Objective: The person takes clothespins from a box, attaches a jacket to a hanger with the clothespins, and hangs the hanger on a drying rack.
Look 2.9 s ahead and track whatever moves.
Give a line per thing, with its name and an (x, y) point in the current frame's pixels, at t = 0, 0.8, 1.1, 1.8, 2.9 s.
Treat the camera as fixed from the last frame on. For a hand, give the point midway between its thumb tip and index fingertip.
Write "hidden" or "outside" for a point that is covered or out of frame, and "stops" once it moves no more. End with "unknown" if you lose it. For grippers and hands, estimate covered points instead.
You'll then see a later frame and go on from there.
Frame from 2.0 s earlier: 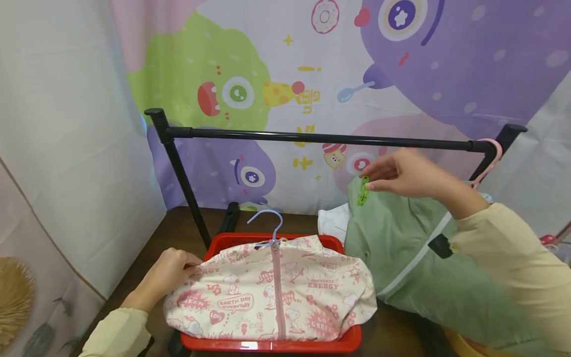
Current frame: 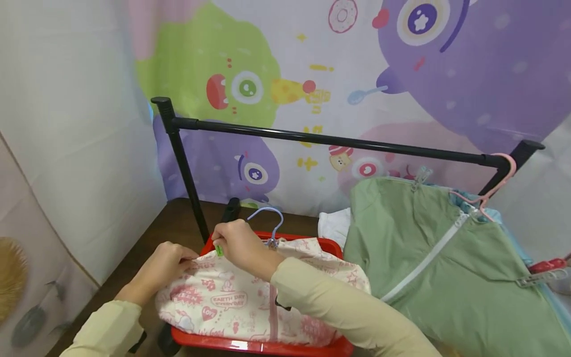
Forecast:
right hand: (215, 238) (217, 238) (220, 246) (255, 267) (348, 249)

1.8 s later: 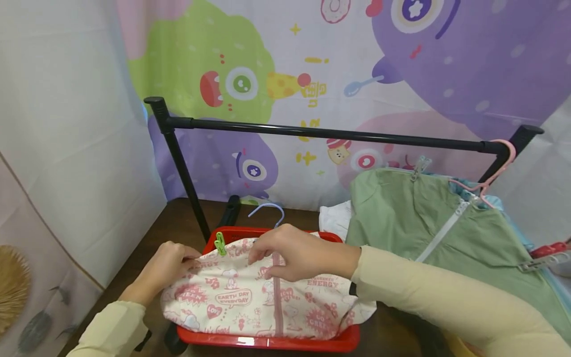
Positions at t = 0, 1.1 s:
right hand: (256, 264) (349, 242)

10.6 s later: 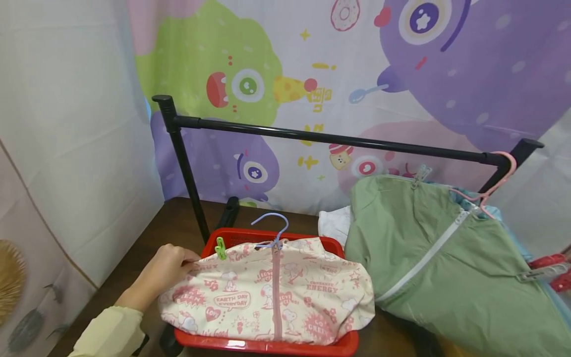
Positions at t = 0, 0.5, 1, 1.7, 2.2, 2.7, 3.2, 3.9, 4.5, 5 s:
green clothespin: (220, 248) (220, 248) (220, 248) (220, 248) (220, 248) (220, 248) (220, 248) (219, 247) (217, 209) (216, 144)
red clothespin: hidden hidden (520, 228) (451, 223) (386, 230) (345, 239) (327, 251) (323, 251) (343, 215) (373, 158)
white jacket with pink print: (269, 294) (269, 294) (268, 293) (269, 292) (270, 292) (270, 293) (270, 293) (270, 292) (277, 268) (286, 226)
light blue hanger: (277, 240) (277, 240) (277, 240) (277, 240) (277, 240) (277, 240) (277, 240) (275, 239) (284, 200) (300, 135)
left hand: (202, 261) (201, 260) (202, 262) (200, 260) (198, 261) (200, 261) (200, 261) (200, 260) (192, 227) (184, 170)

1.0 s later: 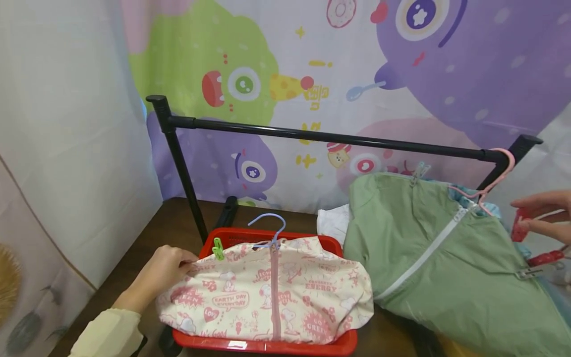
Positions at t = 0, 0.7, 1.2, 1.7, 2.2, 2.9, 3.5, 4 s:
green clothespin: (218, 249) (218, 249) (218, 249) (218, 249) (218, 249) (217, 247) (214, 209) (211, 144)
red clothespin: (519, 225) (450, 221) (385, 229) (343, 238) (325, 250) (321, 250) (341, 214) (370, 157)
white jacket with pink print: (267, 293) (267, 292) (269, 292) (269, 293) (268, 293) (269, 291) (275, 268) (283, 226)
light blue hanger: (275, 239) (275, 239) (275, 239) (275, 239) (275, 239) (273, 239) (281, 199) (296, 134)
left hand: (200, 262) (198, 261) (196, 262) (198, 262) (198, 261) (198, 260) (189, 228) (179, 171)
right hand: (496, 208) (432, 212) (374, 223) (342, 228) (322, 242) (321, 253) (337, 222) (362, 172)

